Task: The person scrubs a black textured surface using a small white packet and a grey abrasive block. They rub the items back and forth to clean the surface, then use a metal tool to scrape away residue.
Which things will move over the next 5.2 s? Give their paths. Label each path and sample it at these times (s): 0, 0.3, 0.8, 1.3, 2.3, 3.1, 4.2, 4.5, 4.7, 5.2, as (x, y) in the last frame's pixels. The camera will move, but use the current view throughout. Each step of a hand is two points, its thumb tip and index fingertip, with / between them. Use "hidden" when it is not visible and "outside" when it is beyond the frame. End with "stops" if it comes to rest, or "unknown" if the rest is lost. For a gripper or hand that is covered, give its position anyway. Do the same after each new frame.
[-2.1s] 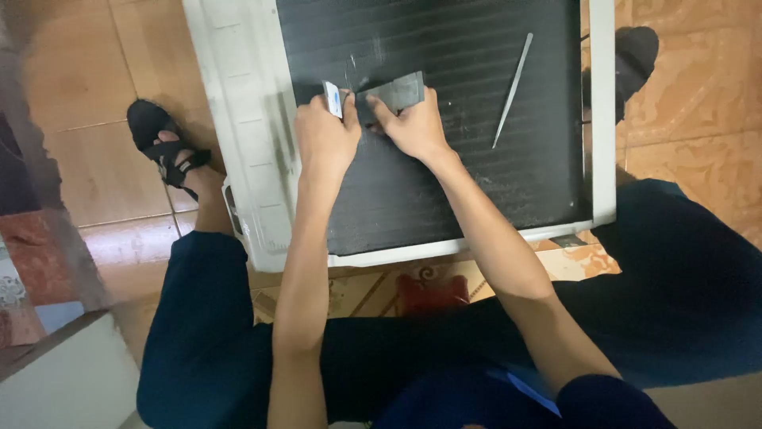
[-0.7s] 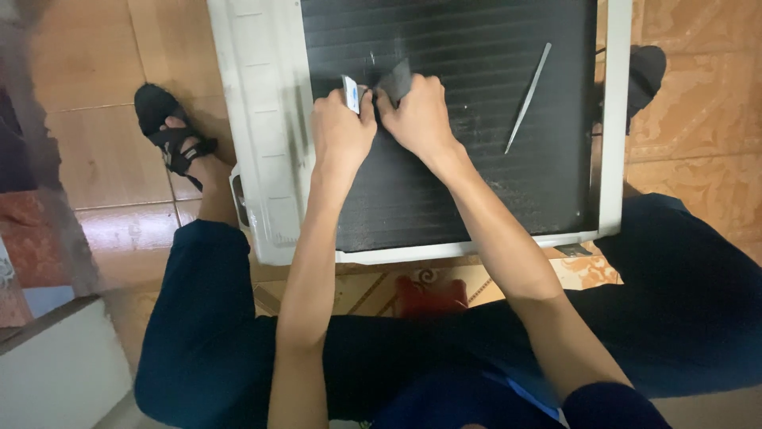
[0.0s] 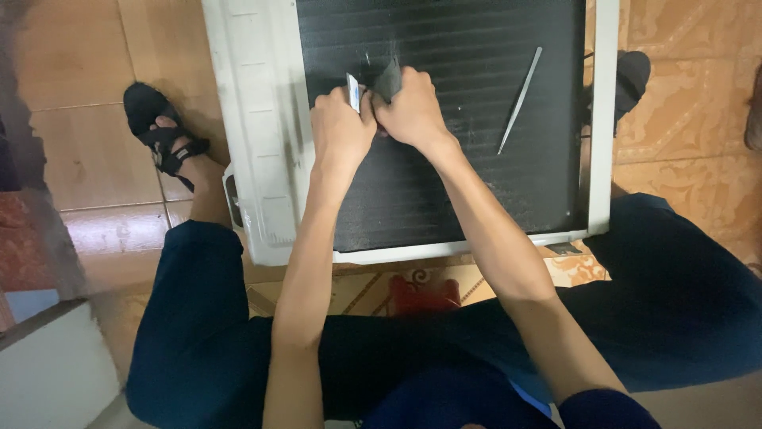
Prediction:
metal scraper with white and blue label: (355, 93) (353, 94) (355, 95) (351, 96) (367, 85) (354, 98) (339, 102) (332, 97) stops
grey rectangular metal plate: (388, 81) (398, 86) (405, 94) (405, 81) (449, 108) (425, 106) (441, 110) (420, 125) (417, 126) (412, 126)
left hand: (363, 97)/(360, 109) (364, 97)/(360, 102) (366, 98)/(359, 103) (363, 95)/(356, 105) (370, 94)/(366, 102) (367, 96)/(361, 99) (356, 93)/(358, 85) (352, 85)/(353, 74) stops
right hand: (378, 98)/(380, 105) (383, 101)/(383, 109) (382, 102)/(383, 104) (385, 95)/(381, 97) (429, 99)/(429, 112) (399, 103)/(401, 109) (420, 102)/(418, 103) (396, 119)/(397, 121) (393, 119)/(394, 121) (388, 117)/(390, 117)

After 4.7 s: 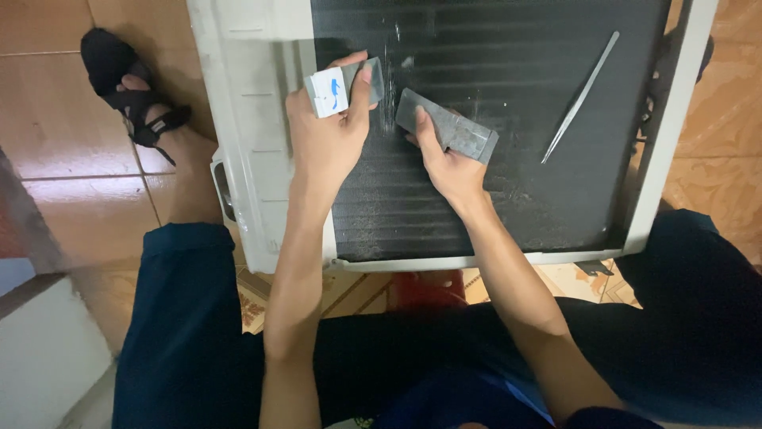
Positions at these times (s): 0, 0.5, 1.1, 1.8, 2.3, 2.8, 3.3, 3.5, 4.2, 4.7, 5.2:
metal scraper with white and blue label: (341, 88) (339, 90) (354, 98) (354, 100) (354, 100) (357, 100) (363, 99) (371, 93) (364, 97) (364, 94) (363, 88)
grey rectangular metal plate: (446, 126) (442, 127) (441, 124) (438, 126) (437, 125) (454, 118) (450, 115) (451, 113) (442, 108) (416, 93) (429, 95)
left hand: (368, 75)/(369, 60) (365, 78)/(366, 61) (378, 88)/(379, 77) (377, 91)/(380, 79) (378, 91)/(382, 78) (380, 90)/(381, 79) (381, 88)/(385, 81) (385, 85)/(380, 81) (381, 92)/(377, 88) stops
right hand: (418, 117)/(418, 116) (412, 115)/(414, 112) (415, 111)/(415, 111) (413, 111)/(413, 117) (415, 110)/(414, 113) (431, 105)/(428, 106) (422, 106)/(413, 132) (421, 102)/(415, 127) (415, 95)/(411, 120) (401, 92)/(405, 102) (408, 99)/(411, 98)

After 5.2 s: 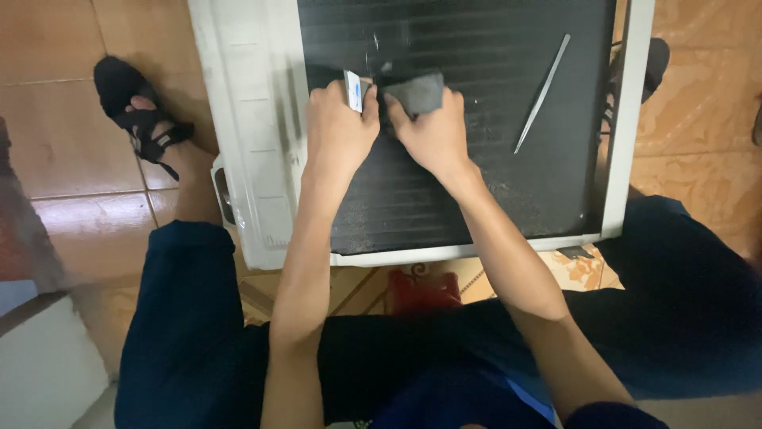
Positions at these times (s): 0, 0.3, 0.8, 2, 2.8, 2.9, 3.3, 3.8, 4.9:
metal scraper with white and blue label: (355, 92) (359, 98) (355, 98) (356, 98) (368, 98) (367, 97) (369, 98) (335, 92) (349, 82)
grey rectangular metal plate: (413, 95) (435, 116) (427, 103) (407, 95) (426, 104) (431, 103) (461, 107) stops
left hand: (367, 93)/(366, 90) (371, 97)/(363, 99) (371, 96)/(362, 99) (373, 94)/(361, 99) (376, 99)/(369, 99) (373, 98)/(368, 100) (375, 96)/(371, 101) (356, 83)/(357, 74) (366, 72)/(367, 56)
right hand: (394, 100)/(397, 99) (410, 111)/(406, 135) (402, 102)/(400, 124) (390, 91)/(402, 119) (401, 102)/(395, 119) (406, 104)/(399, 120) (435, 99)/(429, 103) (432, 104)/(434, 125) (433, 106)/(437, 104)

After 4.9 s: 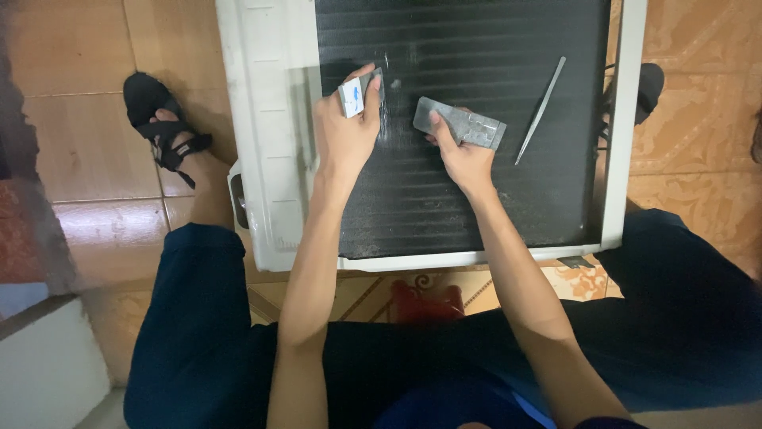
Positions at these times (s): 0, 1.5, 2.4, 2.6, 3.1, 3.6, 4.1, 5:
metal scraper with white and blue label: (356, 94) (376, 75) (357, 109) (358, 107) (356, 108) (362, 104) (369, 101) (373, 102)
grey rectangular metal plate: (458, 124) (456, 127) (423, 89) (423, 90) (387, 70) (388, 76) (393, 82) (410, 93)
left hand: (372, 85)/(374, 71) (378, 94)/(371, 93) (372, 110)/(370, 110) (374, 110)/(369, 109) (366, 113)/(367, 109) (368, 116)/(363, 122) (369, 117)/(370, 119) (378, 114)/(376, 118)
right hand: (434, 118)/(438, 117) (431, 120)/(432, 124) (402, 88)/(404, 98) (402, 86)/(406, 98) (383, 88)/(389, 85) (384, 94)/(386, 89) (389, 97)/(392, 95) (393, 103)/(392, 110)

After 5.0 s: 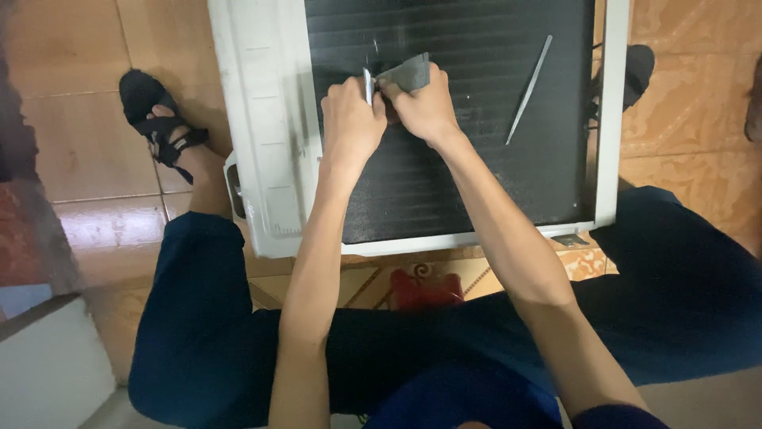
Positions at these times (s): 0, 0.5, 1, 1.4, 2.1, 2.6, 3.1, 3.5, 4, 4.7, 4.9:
metal scraper with white and blue label: (368, 87) (370, 90) (372, 91) (362, 92) (365, 93) (336, 75) (345, 77) stops
grey rectangular metal plate: (404, 76) (406, 80) (403, 81) (411, 70) (450, 113) (453, 113) (451, 116) (450, 117) (424, 87) (407, 76) (402, 73)
left hand: (373, 98)/(371, 103) (374, 100)/(370, 106) (373, 100)/(374, 105) (369, 100)/(358, 107) (373, 94)/(366, 94) (355, 67)/(354, 58) (362, 68)/(361, 58) (362, 69)/(361, 60) (360, 72)/(360, 69) (359, 75)/(355, 73) (361, 74)/(352, 75)
right hand: (388, 87)/(386, 94) (389, 89)/(386, 92) (388, 88)/(390, 96) (393, 84)/(393, 77) (429, 104)/(429, 108) (431, 105)/(432, 109) (428, 106)/(430, 110) (427, 108)/(430, 111) (400, 87)/(403, 93) (386, 81)/(390, 82) (382, 78)/(391, 76)

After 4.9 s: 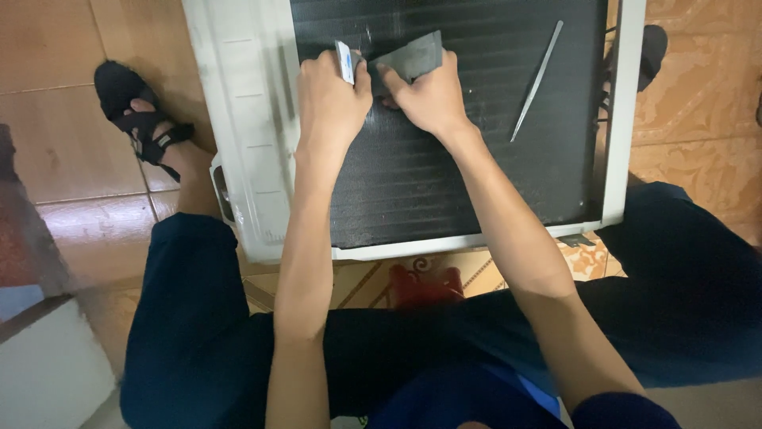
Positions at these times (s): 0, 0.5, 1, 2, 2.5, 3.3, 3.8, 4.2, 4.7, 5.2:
metal scraper with white and blue label: (346, 63) (352, 60) (361, 58) (356, 60) (354, 82) (347, 87) (349, 86) (358, 82) (355, 88) (357, 90)
grey rectangular metal plate: (406, 62) (411, 61) (414, 62) (420, 61) (434, 73) (411, 74) (409, 79) (419, 76) (436, 93) (416, 96)
left hand: (359, 65)/(349, 65) (364, 66)/(354, 62) (368, 64)/(361, 81) (363, 64)/(355, 78) (363, 86)/(358, 90) (363, 88)/(359, 94) (366, 89)/(351, 104) (368, 86)/(364, 96) (365, 90)/(358, 104) (366, 92)/(359, 104)
right hand: (384, 68)/(393, 66) (385, 71)/(384, 76) (385, 69)/(382, 72) (390, 67)/(390, 79) (410, 72)/(413, 78) (390, 81)/(394, 81) (390, 87)/(390, 89) (391, 87)/(389, 86) (412, 93)/(412, 98) (393, 99)/(400, 104)

